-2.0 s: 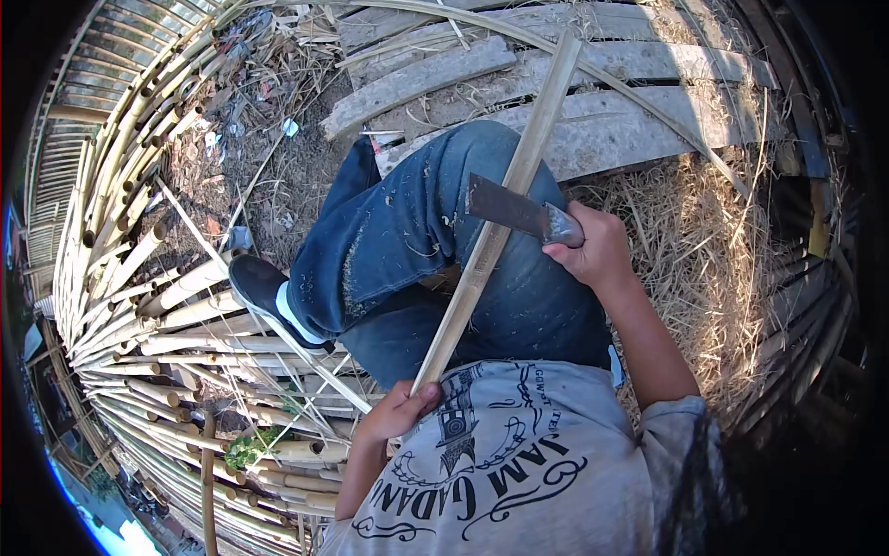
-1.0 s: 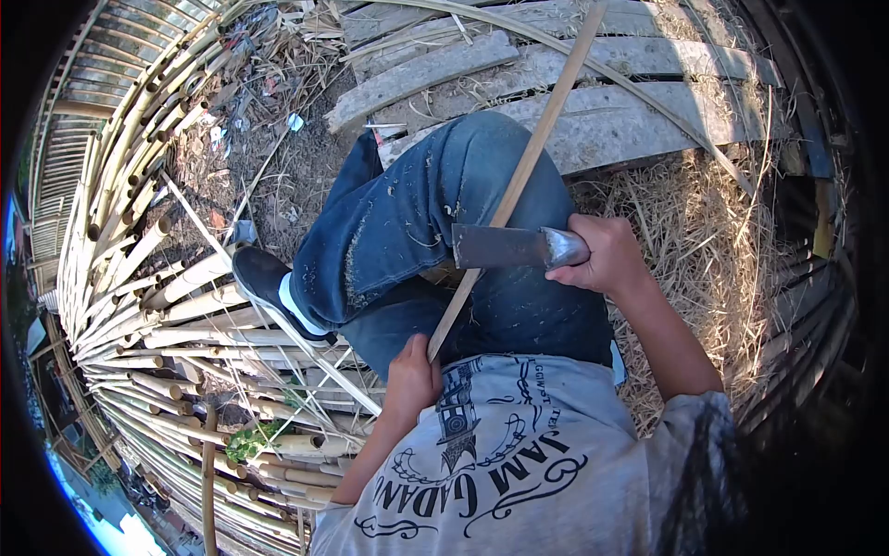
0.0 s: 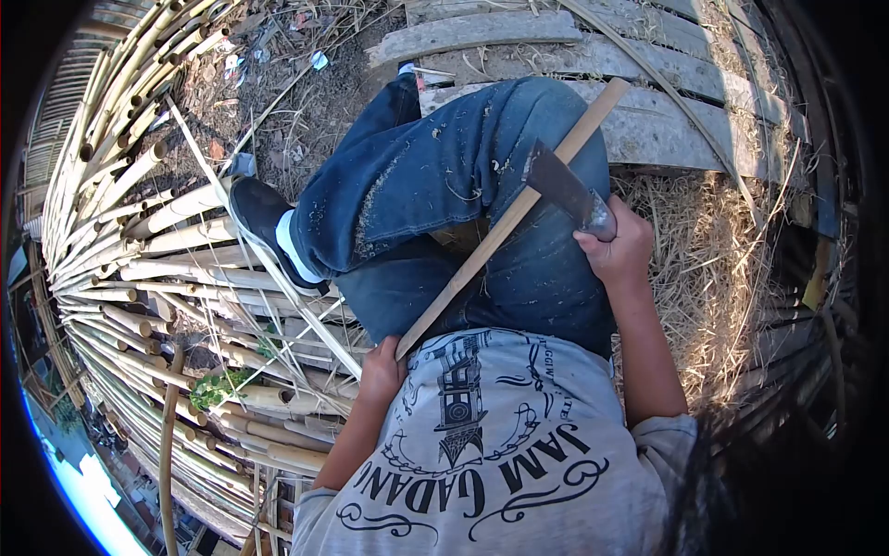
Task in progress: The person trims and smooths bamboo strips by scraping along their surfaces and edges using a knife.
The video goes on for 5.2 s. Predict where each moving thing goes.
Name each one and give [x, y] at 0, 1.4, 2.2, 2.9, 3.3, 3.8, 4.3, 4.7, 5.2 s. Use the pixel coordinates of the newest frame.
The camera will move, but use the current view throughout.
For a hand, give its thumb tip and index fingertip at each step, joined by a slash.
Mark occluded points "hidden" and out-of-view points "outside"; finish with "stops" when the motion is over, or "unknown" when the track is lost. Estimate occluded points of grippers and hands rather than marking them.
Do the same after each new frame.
flat bamboo strip: [500, 234] [569, 173] [576, 199] [523, 254] [485, 290] [411, 244] [590, 209] [544, 245] [540, 255]
broad-bladed knife: [575, 196] [577, 216] [568, 225] [566, 208] [569, 208] [601, 213] [576, 229] [568, 206] [581, 196]
left hand: [400, 349]/[399, 339] [440, 314]/[434, 311] [466, 315]/[459, 317] [413, 362]/[409, 363] [382, 386]/[384, 381] [367, 389]/[366, 393] [450, 334]/[446, 336] [441, 343]/[439, 337] [424, 356]/[419, 351]
right hand: [563, 238]/[604, 226] [594, 258]/[605, 230] [551, 250]/[601, 236] [545, 236]/[589, 222] [552, 227]/[588, 222] [572, 242]/[601, 235] [560, 257]/[586, 218] [553, 228]/[586, 216] [555, 227]/[585, 222]

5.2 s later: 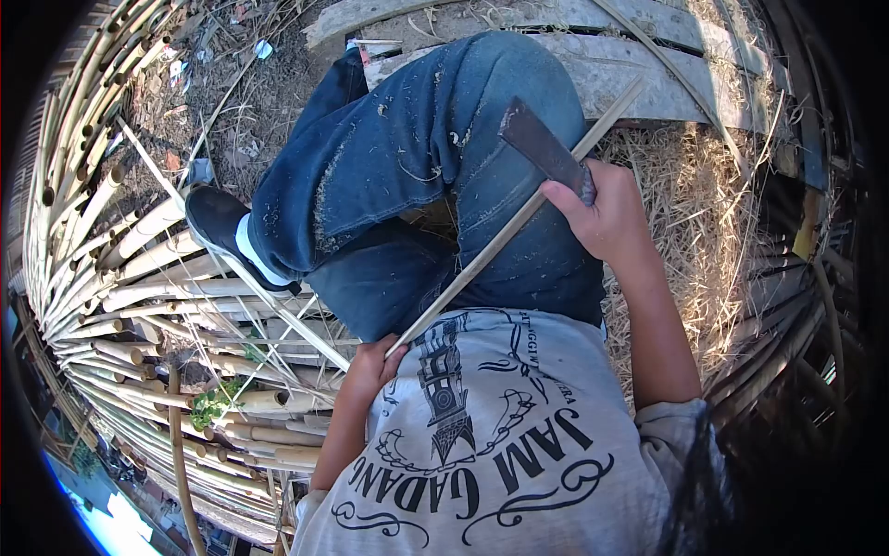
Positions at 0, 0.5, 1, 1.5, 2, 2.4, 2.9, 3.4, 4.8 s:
flat bamboo strip: [517, 224] [486, 259] [457, 297] [484, 224] [536, 151] [536, 141] [553, 156] [539, 161] [479, 258]
broad-bladed knife: [557, 161] [551, 174] [570, 155] [580, 210] [547, 199] [545, 186] [540, 192] [529, 194] [540, 188]
left hand: [407, 346]/[401, 341] [389, 376]/[386, 375] [374, 396]/[374, 393] [389, 374]/[389, 373] [445, 299]/[440, 303] [452, 286]/[448, 301] [462, 294]/[455, 290] [447, 305]/[441, 299] [386, 380]/[383, 376]
right hand: [530, 200]/[564, 188] [535, 199]/[567, 187] [552, 178]/[579, 188] [559, 245]/[587, 214] [538, 236]/[587, 206] [534, 220]/[587, 203] [531, 222]/[577, 198] [516, 219]/[574, 200] [524, 213]/[573, 193]

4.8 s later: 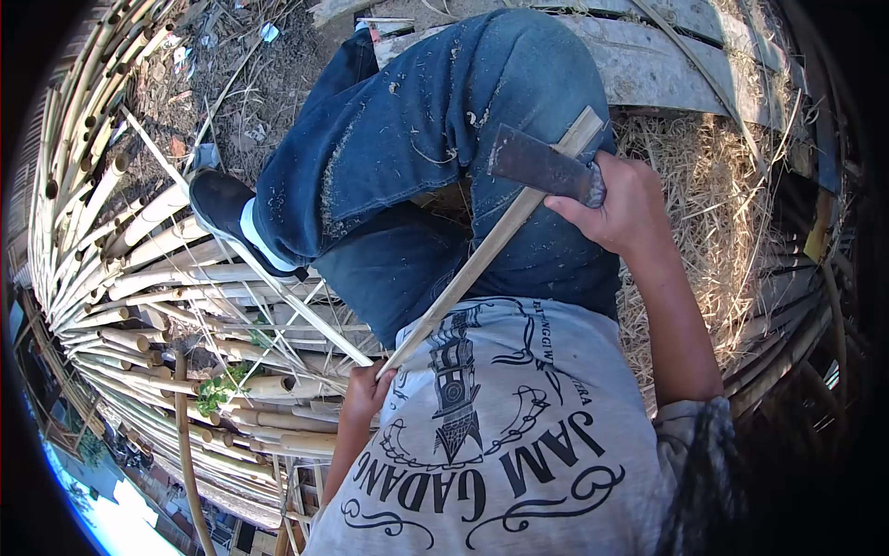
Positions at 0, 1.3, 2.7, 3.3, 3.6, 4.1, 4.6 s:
flat bamboo strip: [492, 245] [453, 154] [573, 138] [553, 147] [554, 144] [497, 214] [420, 294]
broad-bladed knife: [560, 174] [594, 183] [565, 169] [549, 182] [551, 178] [558, 169] [584, 137]
left hand: [394, 368]/[391, 364] [383, 331]/[383, 334] [463, 284]/[451, 298] [445, 299]/[435, 316] [436, 316]/[428, 320] [401, 361]/[393, 364] [342, 402]/[341, 406]
right hand: [543, 200]/[593, 180] [573, 212]/[607, 189] [552, 201]/[597, 183] [537, 217]/[592, 187] [540, 212]/[595, 183] [546, 198]/[597, 179] [567, 168]/[592, 164]

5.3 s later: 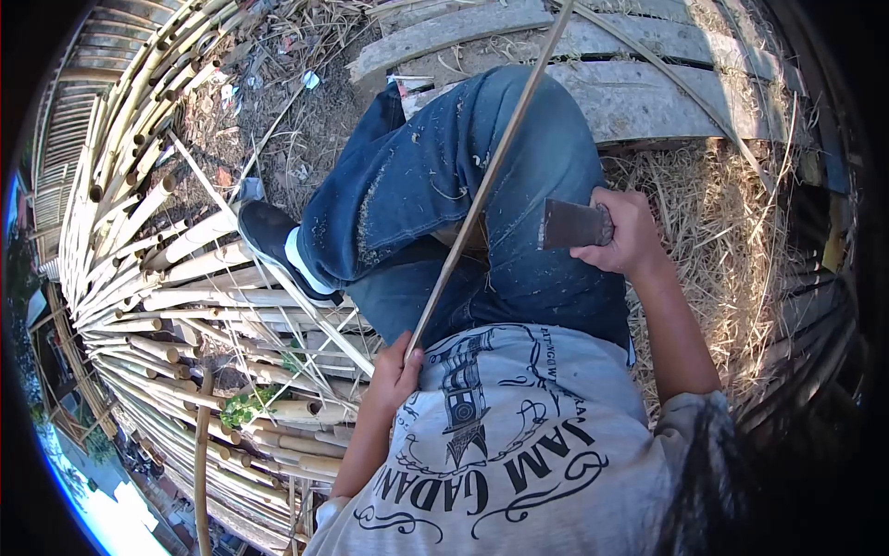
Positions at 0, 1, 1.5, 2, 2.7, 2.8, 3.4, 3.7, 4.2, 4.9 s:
flat bamboo strip: [490, 177] [562, 184] [513, 251] [456, 315] [528, 220] [529, 226] [566, 189] [562, 189] [509, 265] [478, 287]
broad-bladed knife: [581, 225] [564, 206] [567, 205] [593, 185] [595, 208] [590, 208] [566, 219] [560, 219] [553, 227] [560, 224]
left hand: [422, 351]/[416, 354] [434, 332]/[432, 327] [418, 369]/[410, 357] [380, 408]/[374, 403] [427, 342]/[408, 342] [426, 338]/[409, 337] [448, 317]/[440, 306] [439, 321]/[433, 317] [420, 352]/[413, 345] [380, 385]/[377, 381]
right hand: [562, 258]/[600, 222] [549, 233]/[591, 212] [549, 238]/[589, 212] [577, 212]/[598, 207] [576, 238]/[603, 216] [573, 240]/[603, 217] [557, 246]/[601, 218] [548, 246]/[595, 218] stops

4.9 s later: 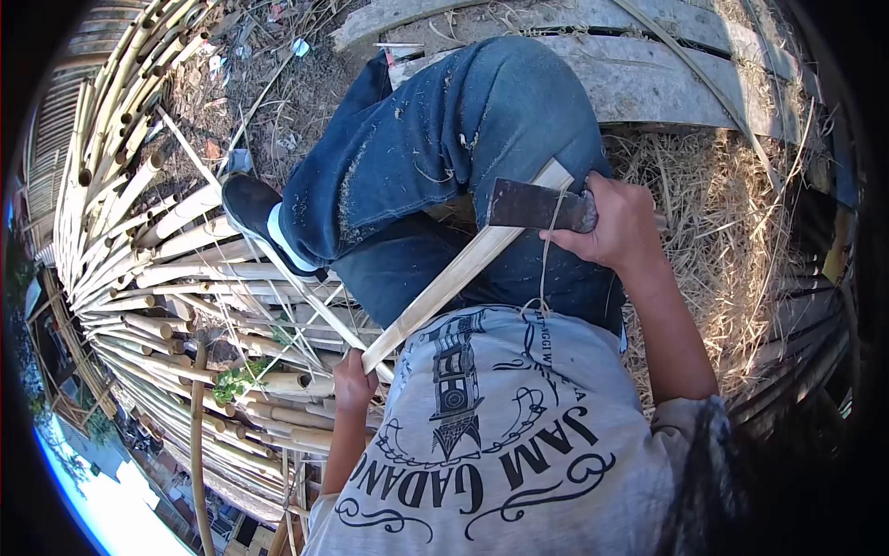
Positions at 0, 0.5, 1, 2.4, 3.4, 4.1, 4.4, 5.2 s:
flat bamboo strip: [468, 264] [391, 243] [540, 164] [496, 229] [400, 254] [580, 172] [534, 130] [571, 138]
broad-bladed knife: [556, 210] [588, 182] [570, 219] [553, 200] [612, 138] [569, 213] [564, 207] [564, 206]
left hand: [366, 364]/[363, 359] [344, 375]/[335, 379] [424, 294]/[391, 292] [409, 339]/[399, 335] [352, 386]/[344, 385] [472, 301]/[435, 300] [461, 290]/[427, 292] [456, 273]/[464, 298]
right hand: [538, 240]/[593, 205] [559, 212]/[596, 195] [555, 251]/[600, 208] [542, 227]/[597, 200] [589, 157]/[599, 156] [559, 243]/[606, 213] stops

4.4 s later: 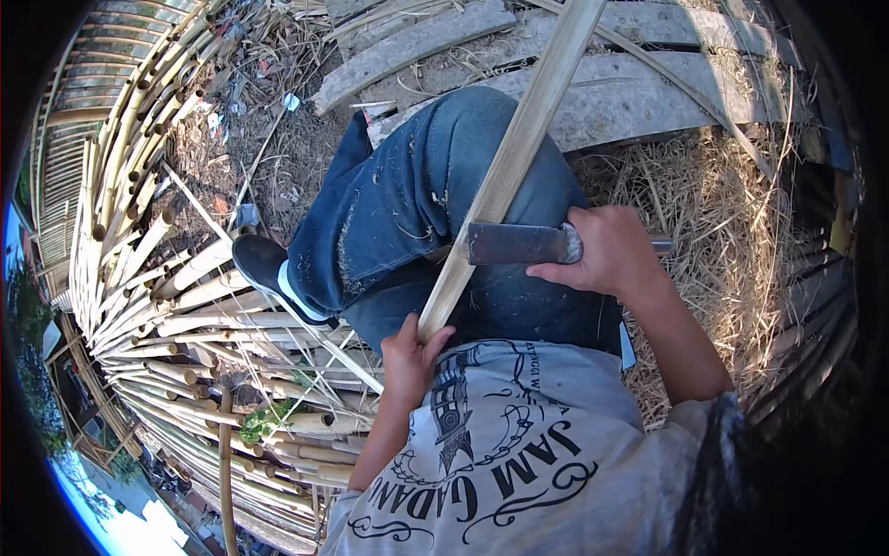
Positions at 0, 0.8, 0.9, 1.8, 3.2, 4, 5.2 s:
flat bamboo strip: [508, 170] [543, 173] [552, 174] [528, 185] [502, 261] [354, 310] hidden
broad-bladed knife: [539, 245] [538, 245] [535, 245] [537, 227] [537, 231] [575, 168] [770, 341]
left hand: [455, 331]/[425, 335] [447, 316]/[458, 338] [453, 316]/[456, 331] [445, 338]/[443, 354] [423, 390]/[416, 397] [347, 455]/[356, 464] [689, 318]/[633, 296]
right hand: [536, 277]/[585, 241] [528, 280]/[580, 242] [526, 282]/[580, 242] [520, 260]/[573, 231] [523, 264]/[574, 231] [555, 200]/[580, 217] [727, 406]/[741, 353]

